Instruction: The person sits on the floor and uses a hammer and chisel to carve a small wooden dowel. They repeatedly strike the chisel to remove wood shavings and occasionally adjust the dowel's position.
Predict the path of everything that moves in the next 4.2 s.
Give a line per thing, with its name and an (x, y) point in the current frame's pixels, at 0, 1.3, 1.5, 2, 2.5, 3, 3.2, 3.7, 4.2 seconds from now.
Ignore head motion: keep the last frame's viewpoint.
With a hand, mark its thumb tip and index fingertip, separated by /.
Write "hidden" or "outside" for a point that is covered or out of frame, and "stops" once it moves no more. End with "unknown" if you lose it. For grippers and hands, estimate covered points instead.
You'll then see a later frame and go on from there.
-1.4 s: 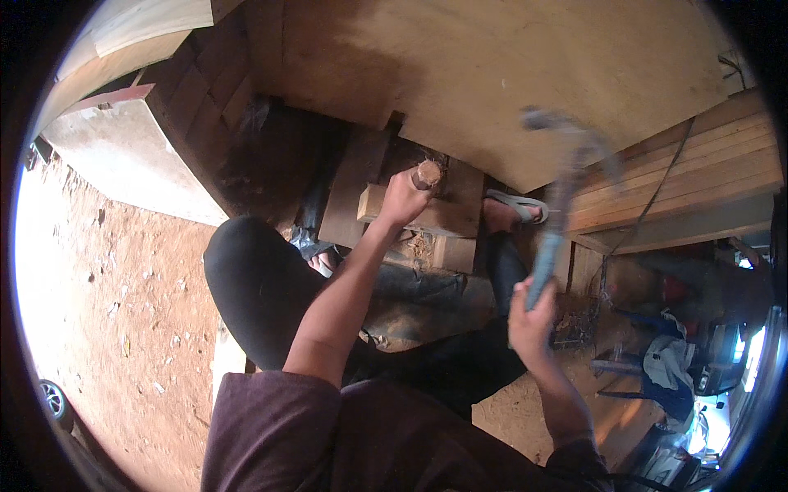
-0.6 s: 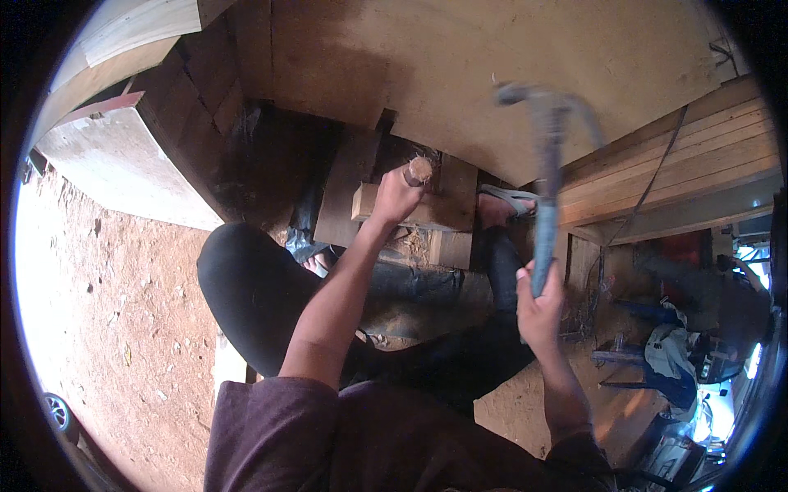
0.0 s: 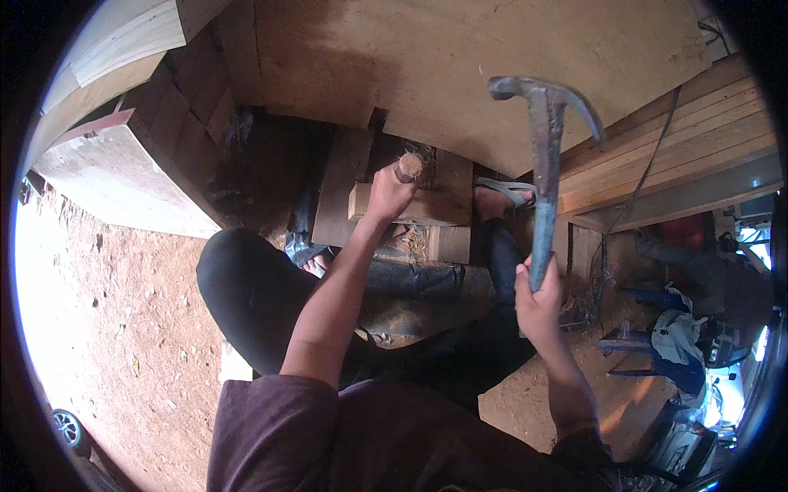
claw hammer with blue grip: (545, 184) (543, 187) (496, 208) (477, 219) (439, 226) (440, 227) (441, 222) (457, 223) (457, 223)
wooden-handled chisel: (405, 172) (406, 171) (408, 169) (404, 171) (400, 164) (398, 162) (406, 163) (363, 178) (388, 180)
small wooden block: (411, 205) (411, 205) (411, 205) (411, 205) (411, 205) (411, 205) (411, 205) (411, 205) (390, 205)
left hand: (417, 174)/(412, 172) (419, 173)/(413, 171) (416, 173)/(411, 174) (429, 172)/(408, 151) (403, 127)/(403, 135) (396, 119)/(401, 127) (418, 122)/(420, 133) (356, 170)/(345, 168) (367, 178)/(361, 185)
right hand: (517, 269)/(523, 264) (518, 269)/(526, 264) (501, 275)/(509, 268) (471, 258)/(478, 254) (438, 267)/(450, 255) (431, 268)/(444, 255) (433, 261)/(451, 247) (449, 205)/(466, 182) (392, 178)/(392, 175)

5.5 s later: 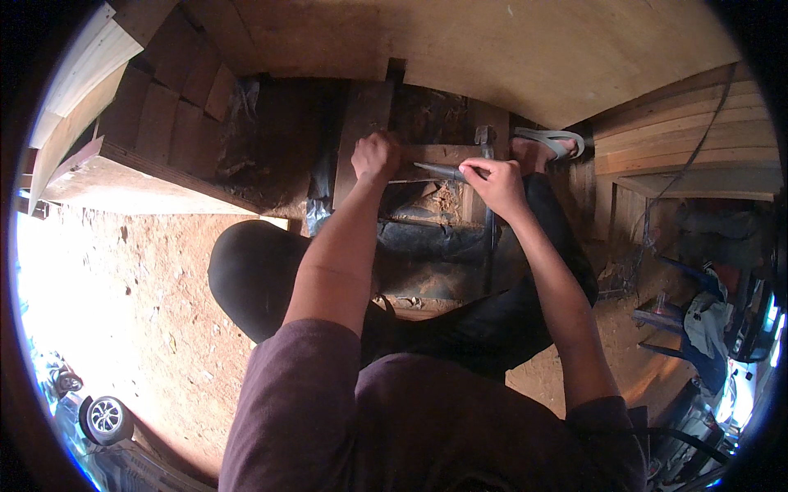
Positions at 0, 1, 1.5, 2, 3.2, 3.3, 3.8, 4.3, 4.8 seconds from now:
claw hammer with blue grip: (489, 197) (489, 197) (489, 197) (489, 197) (489, 197) (489, 197) (489, 197) (489, 197) (466, 191)
wooden-handled chisel: (458, 172) (438, 199) (447, 219) (465, 204) (419, 211) (419, 210) (456, 197) (464, 206) (422, 118)
left hand: (388, 135)/(384, 144) (385, 130)/(378, 144) (395, 148)/(389, 133) (397, 173)/(400, 153) (342, 60)/(325, 45) (331, 61)/(313, 43) (352, 147)/(355, 124) (454, 221)/(468, 194) (450, 107)/(441, 115)
right hand: (465, 168)/(468, 164) (443, 209)/(450, 210) (450, 239)/(459, 226) (460, 227)/(467, 218) (428, 243)/(434, 217) (430, 241)/(436, 216) (451, 232)/(463, 210) (469, 212)/(466, 196) (456, 241)/(470, 225)

